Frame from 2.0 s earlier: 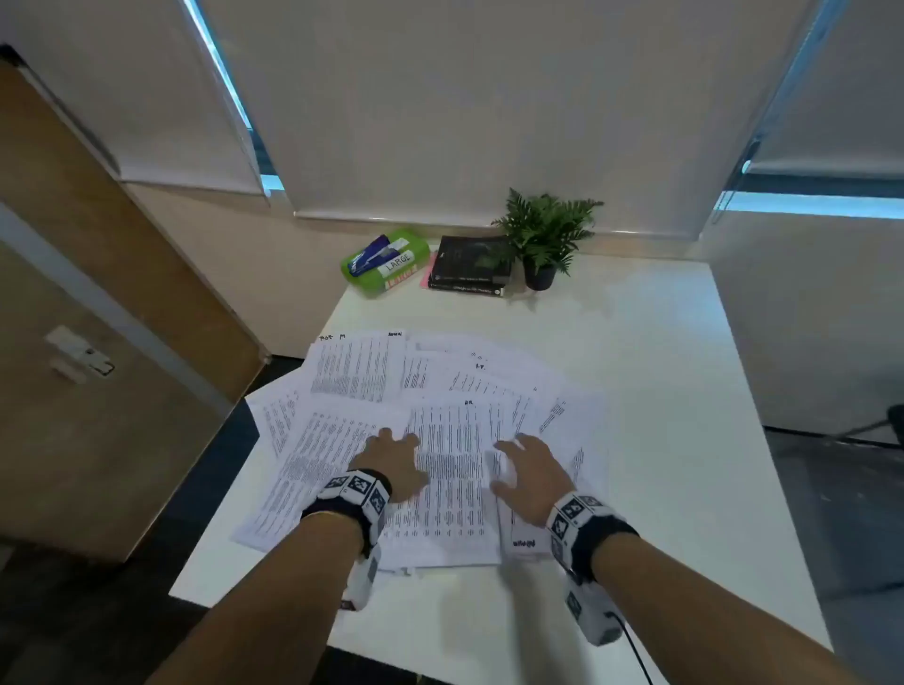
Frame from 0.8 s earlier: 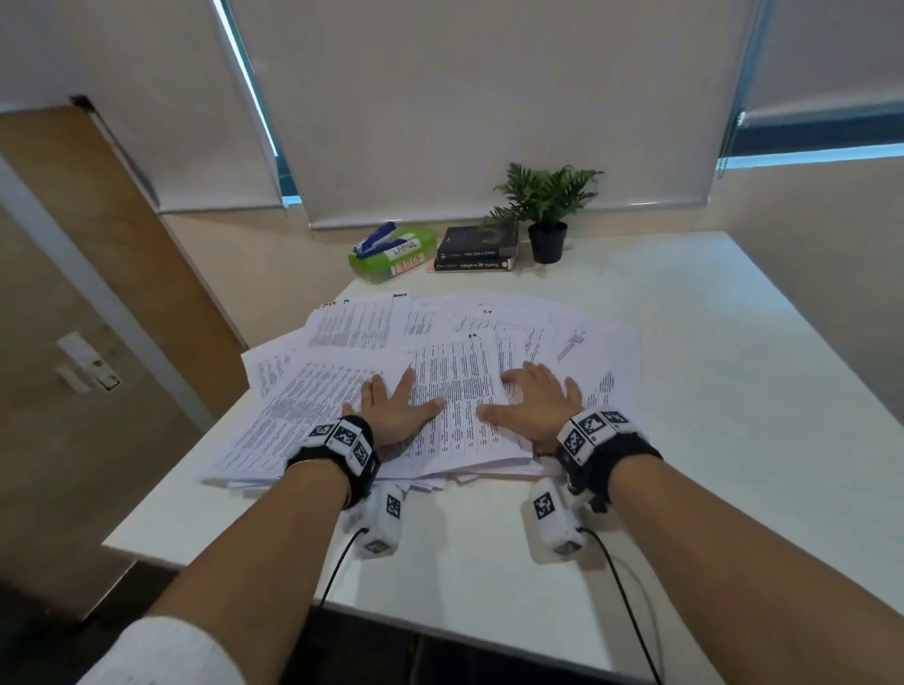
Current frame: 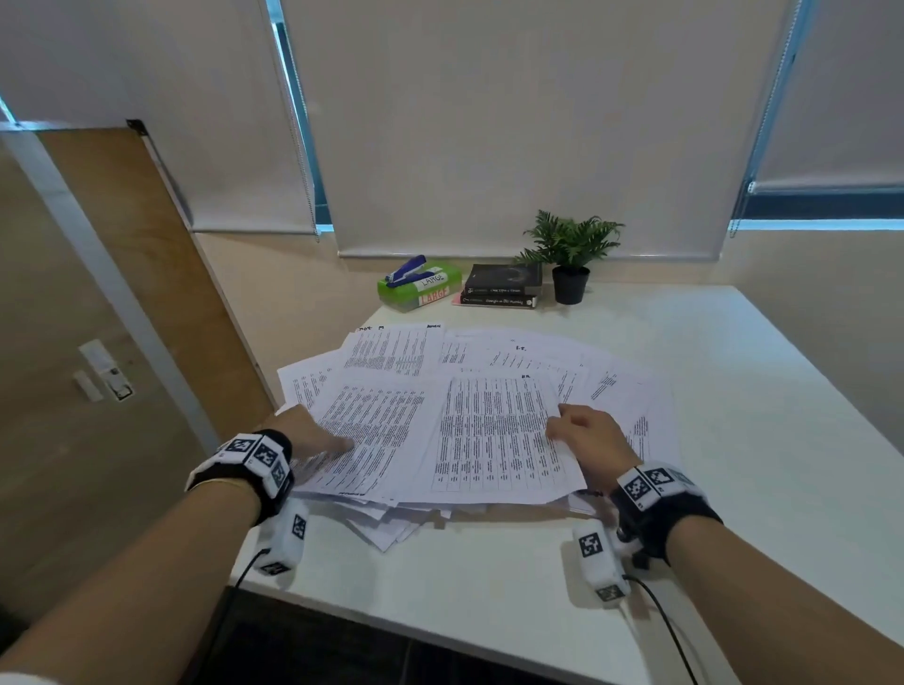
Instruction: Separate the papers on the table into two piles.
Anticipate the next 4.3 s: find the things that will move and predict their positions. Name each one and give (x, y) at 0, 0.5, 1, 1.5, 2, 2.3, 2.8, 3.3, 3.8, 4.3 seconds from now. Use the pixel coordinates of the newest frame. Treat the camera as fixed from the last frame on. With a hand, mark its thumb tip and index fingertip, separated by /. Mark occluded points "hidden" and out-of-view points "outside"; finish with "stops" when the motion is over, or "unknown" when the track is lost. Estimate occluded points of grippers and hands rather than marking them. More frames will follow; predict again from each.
printed paper sheets: (494, 435) (509, 429) (554, 438) hidden hidden hidden hidden hidden hidden hidden
printed paper sheets: (364, 432) (372, 397) (461, 380) (499, 433) (518, 416) (515, 422) (520, 420) (511, 466) hidden hidden
printed paper sheets: hidden hidden hidden (379, 425) (367, 405) (389, 316) (457, 303) (522, 369) (531, 414) (524, 423)
printed paper sheets: hidden hidden hidden hidden hidden hidden hidden hidden (443, 390) (437, 373)
left hand: (354, 440)/(303, 424) (347, 402)/(328, 410) (435, 389)/(434, 380) (395, 404)/(365, 398) (338, 411)/(317, 406) (354, 321)/(350, 323) (415, 289)/(416, 306) (482, 356)/(460, 343) (456, 389)/(422, 385) (405, 346)/(403, 367)
right hand: (542, 429)/(554, 447) (551, 421)/(551, 395) (582, 381)/(560, 405) (552, 419)/(569, 381) (575, 410)/(575, 388) (573, 409)/(565, 401) (583, 411)/(579, 397) (597, 411)/(576, 402) (592, 422)/(603, 386) (584, 421)/(612, 360)

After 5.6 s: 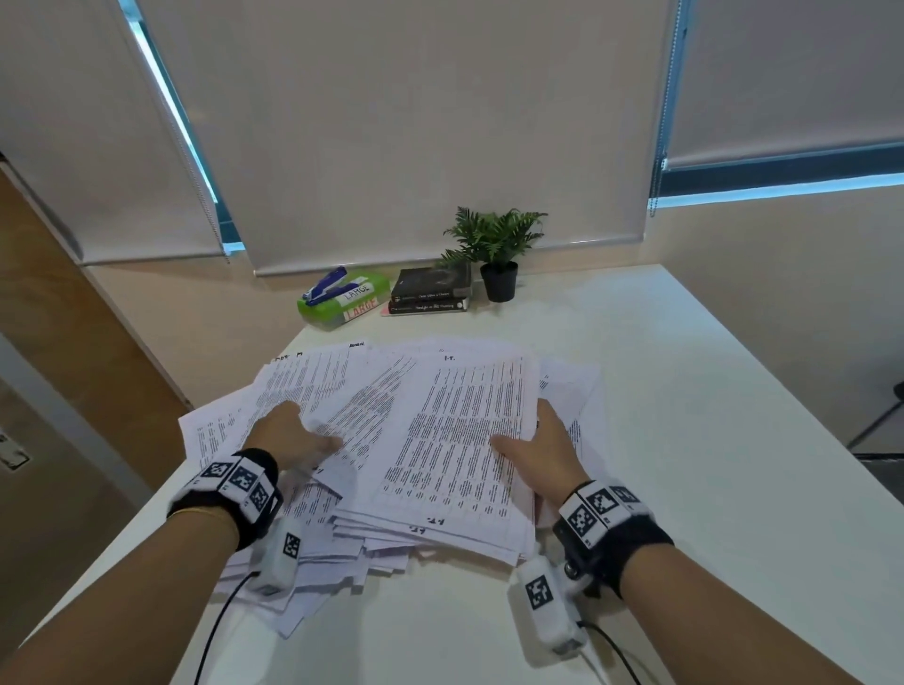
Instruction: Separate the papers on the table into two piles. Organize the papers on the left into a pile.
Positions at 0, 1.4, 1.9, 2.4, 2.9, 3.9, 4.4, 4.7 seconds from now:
printed paper sheets: (452, 445) (466, 410) (597, 417) (683, 434) (705, 447) (713, 444) stops
printed paper sheets: hidden hidden (454, 452) (445, 416) (467, 381) (459, 452) (460, 446) (454, 460)
printed paper sheets: (304, 384) (304, 384) (304, 384) (304, 384) (304, 384) (306, 401) (283, 366) (373, 338)
left hand: (341, 440)/(299, 417) (410, 436)/(405, 430) (421, 448)/(373, 458) (396, 412)/(386, 424) (413, 387)/(417, 385) (281, 431)/(245, 458) (230, 399)/(232, 401) (312, 386)/(312, 389)
right hand: (495, 437)/(511, 403) (531, 376)/(525, 407) (657, 432)/(636, 368) (757, 429)/(767, 397) (786, 433)/(809, 428) (501, 450)/(519, 412) (503, 448)/(518, 382) (490, 410)/(483, 432)

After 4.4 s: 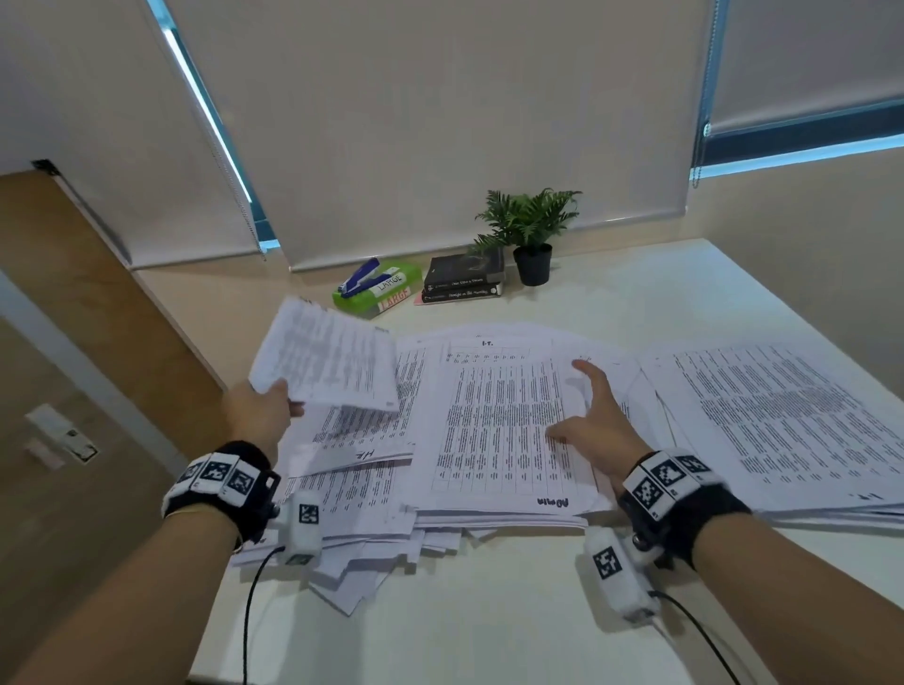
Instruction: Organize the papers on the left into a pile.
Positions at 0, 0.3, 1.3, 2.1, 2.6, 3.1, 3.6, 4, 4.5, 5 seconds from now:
printed paper sheets: (506, 431) (501, 444) (682, 423) hidden hidden hidden hidden hidden hidden hidden
printed paper sheets: (328, 356) (418, 324) (686, 396) (763, 411) stops
printed paper sheets: hidden hidden (372, 406) (483, 344) (549, 402) (543, 400) (541, 455) hidden hidden hidden
printed paper sheets: hidden hidden hidden hidden (446, 391) (397, 316) (535, 363) (544, 407) (522, 411) (519, 417)
printed paper sheets: hidden hidden hidden hidden hidden hidden hidden hidden (454, 382) (377, 244)
left hand: (279, 390)/(281, 392) (358, 374)/(358, 377) (344, 464)/(306, 471) (421, 397)/(423, 397) (442, 422)/(398, 419) (337, 336)/(333, 347) (456, 374)/(441, 372) (442, 379)/(420, 396) (420, 415)/(405, 426) (301, 300)/(311, 310)
right hand: (550, 432)/(563, 365) (537, 393)/(529, 415) (743, 396)/(723, 372) (586, 363)/(588, 381) (583, 422)/(602, 400) (576, 412)/(614, 381) (608, 352)/(576, 389) (592, 417)/(617, 395) (578, 421)/(597, 385) (578, 426)/(584, 361)

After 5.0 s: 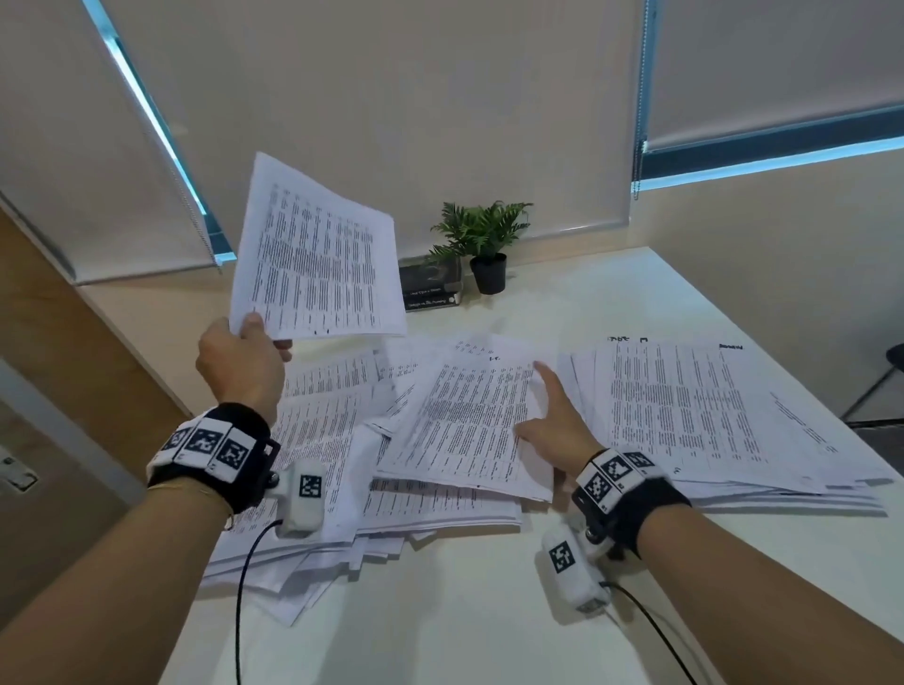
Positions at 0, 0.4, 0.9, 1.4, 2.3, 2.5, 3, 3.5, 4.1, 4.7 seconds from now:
printed paper sheets: (469, 421) (459, 461) hidden hidden hidden hidden hidden hidden hidden hidden
printed paper sheets: (318, 257) (465, 376) (552, 355) (647, 408) (695, 395) (695, 395) (695, 395) (695, 395) (695, 395) hidden
printed paper sheets: hidden hidden (435, 407) (474, 401) (557, 377) (553, 396) (540, 399) (531, 387) (512, 391) (634, 404)
left hand: (245, 313)/(258, 323) (382, 398)/(381, 406) (405, 407)/(371, 401) (412, 416)/(393, 418) (470, 393)/(453, 421) (464, 424)/(432, 431) (350, 314)/(350, 325) (421, 376)/(420, 387) (365, 430)/(342, 417) (263, 474)/(235, 486)
right hand: (524, 428)/(529, 365) (523, 353)/(507, 402) (613, 372)/(613, 338) (734, 401)/(709, 369) (597, 393)/(610, 372) (587, 406)/(613, 387) (586, 419)/(594, 389) (578, 403)/(575, 379) (554, 402)/(573, 349) (698, 426)/(721, 388)

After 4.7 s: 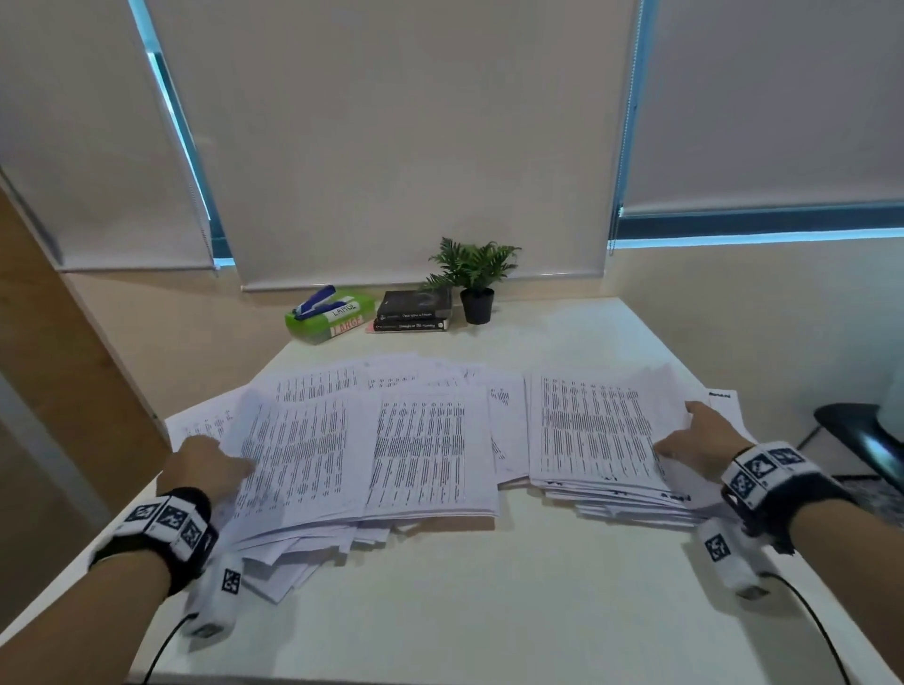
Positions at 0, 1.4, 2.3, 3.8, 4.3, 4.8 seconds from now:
printed paper sheets: (299, 455) (501, 447) (467, 446) (418, 485) (436, 472) (580, 404)
left hand: (255, 466)/(226, 475) (355, 415)/(343, 432) (412, 437)/(405, 446) (289, 376)/(283, 377) (391, 467)/(363, 448) (421, 432)/(379, 444)
right hand: (654, 451)/(675, 421) (526, 459)/(534, 418) (510, 443)/(513, 449) (467, 448)/(464, 439) (474, 476)/(499, 399) (606, 407)/(626, 331)

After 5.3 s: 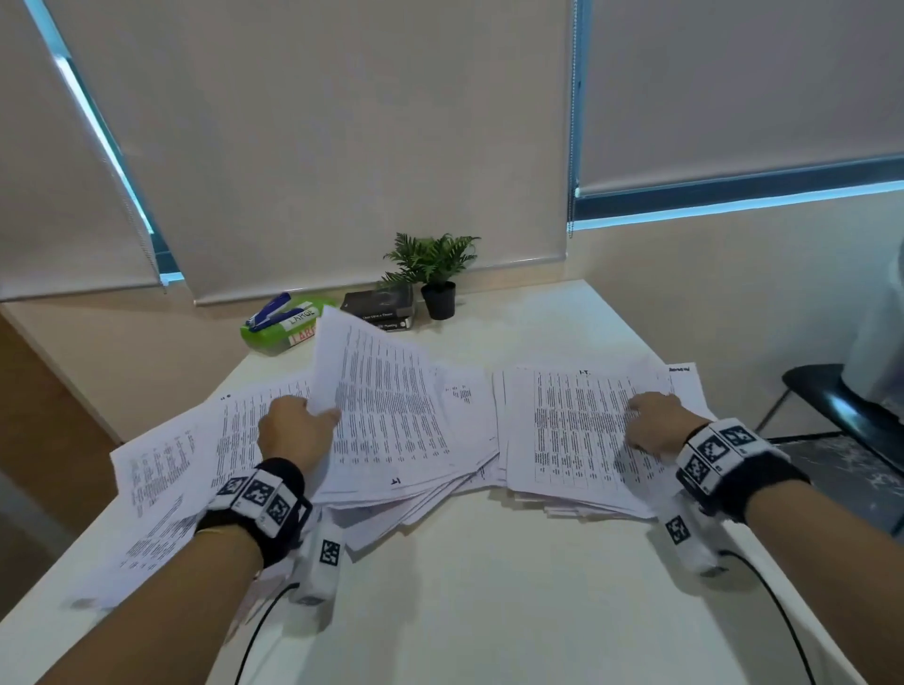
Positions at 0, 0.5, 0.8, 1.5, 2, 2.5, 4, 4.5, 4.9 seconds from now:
printed paper sheets: (579, 431) (553, 414) (553, 414) (553, 414) (553, 414) (553, 414) (553, 414) (553, 414) hidden
printed paper sheets: (388, 410) (418, 382) (406, 428) (409, 450) (404, 468) (408, 442) (392, 450) (451, 390) (567, 427)
printed paper sheets: hidden hidden hidden hidden hidden hidden (318, 414) (327, 436) (321, 366)
left hand: (337, 410)/(324, 427) (360, 375)/(364, 381) (288, 416)/(268, 440) (236, 470)/(207, 484) (318, 390)/(313, 393) (307, 457)/(265, 478) (324, 451)/(303, 463) (304, 484)/(281, 489) (282, 410)/(260, 406)
right hand: (642, 436)/(636, 426) (478, 370)/(486, 371) (450, 434)/(466, 401) (463, 442)/(477, 399) (463, 441)/(440, 448) (464, 446)/(467, 387) (447, 454)/(458, 452) (530, 406)/(501, 371) (636, 415)/(613, 421)

